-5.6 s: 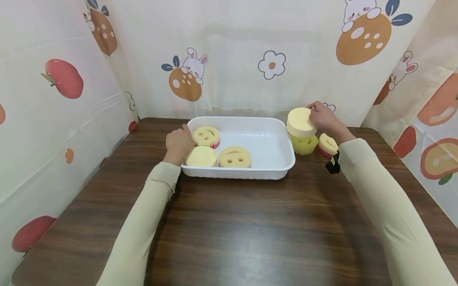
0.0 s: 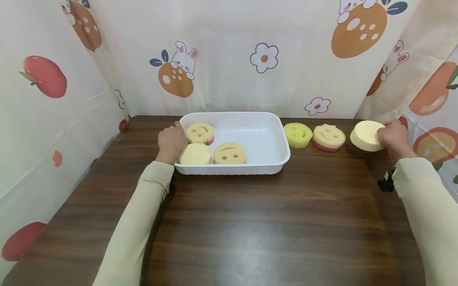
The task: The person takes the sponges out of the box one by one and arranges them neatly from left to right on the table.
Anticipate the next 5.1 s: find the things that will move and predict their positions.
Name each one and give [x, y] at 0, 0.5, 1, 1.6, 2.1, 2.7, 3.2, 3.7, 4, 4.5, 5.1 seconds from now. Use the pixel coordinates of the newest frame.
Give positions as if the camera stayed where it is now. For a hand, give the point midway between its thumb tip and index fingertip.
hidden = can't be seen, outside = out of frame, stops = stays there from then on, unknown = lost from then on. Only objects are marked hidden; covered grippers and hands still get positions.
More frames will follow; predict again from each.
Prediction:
right hand: [386, 131] [388, 133] [387, 133] [384, 136] [383, 136] [380, 134] [378, 135] [378, 134] [376, 133] [377, 132] [381, 128]

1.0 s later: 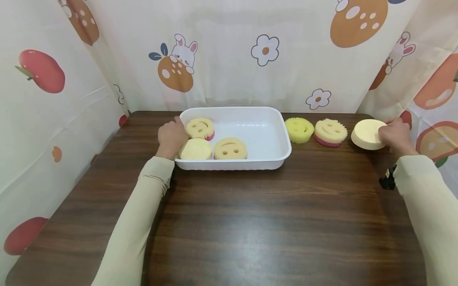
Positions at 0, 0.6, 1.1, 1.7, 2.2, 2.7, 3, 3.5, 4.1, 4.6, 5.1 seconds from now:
right hand: [390, 128] [387, 131] [386, 130] [383, 129] [381, 129] [381, 128] [379, 128] [380, 127] [384, 122] [382, 119] [377, 115]

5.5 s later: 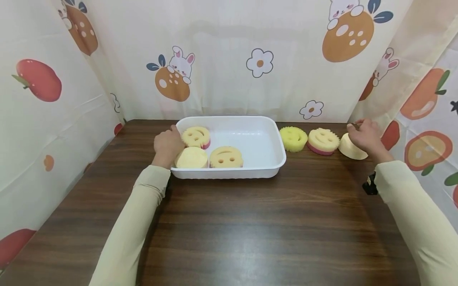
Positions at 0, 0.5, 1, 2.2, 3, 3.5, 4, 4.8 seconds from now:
right hand: [358, 123] [352, 121] [342, 118] [328, 114] [315, 114] [310, 111] [302, 110] [293, 104]

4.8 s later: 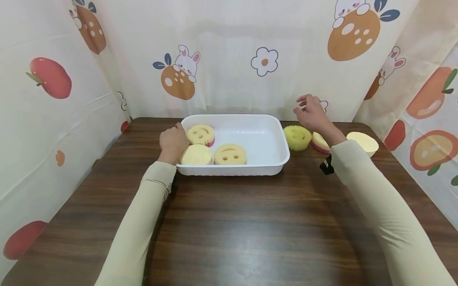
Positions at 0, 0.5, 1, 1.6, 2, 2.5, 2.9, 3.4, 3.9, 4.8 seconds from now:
right hand: [297, 103] [291, 98] [286, 96] [278, 94] [273, 93] [263, 95] [258, 97] [253, 95] [249, 95] [241, 98]

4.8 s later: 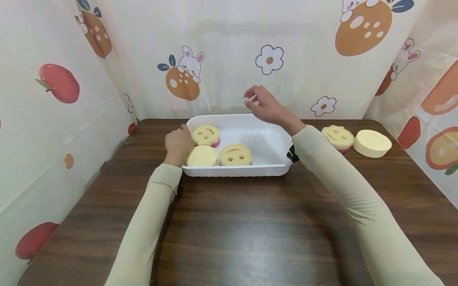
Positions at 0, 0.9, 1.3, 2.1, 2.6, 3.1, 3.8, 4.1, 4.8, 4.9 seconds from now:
right hand: [245, 98] [235, 107] [233, 109] [230, 120] [229, 125] [229, 128] [227, 135] [227, 138] [226, 146] [226, 147]

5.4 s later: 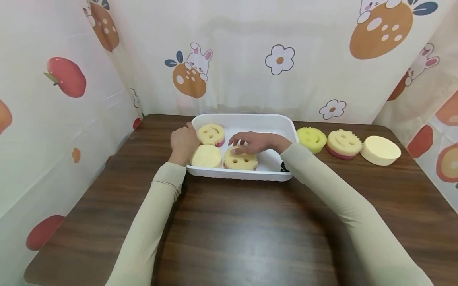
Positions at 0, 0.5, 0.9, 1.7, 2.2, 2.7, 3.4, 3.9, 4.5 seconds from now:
yellow and pink smiley sponge: [240, 159] [241, 159] [241, 159] [242, 159] [241, 159] [241, 158] [241, 150] [243, 147] [244, 141]
right hand: [231, 150] [231, 153] [231, 156] [232, 155] [232, 151] [233, 148] [236, 139] [240, 135] [243, 128]

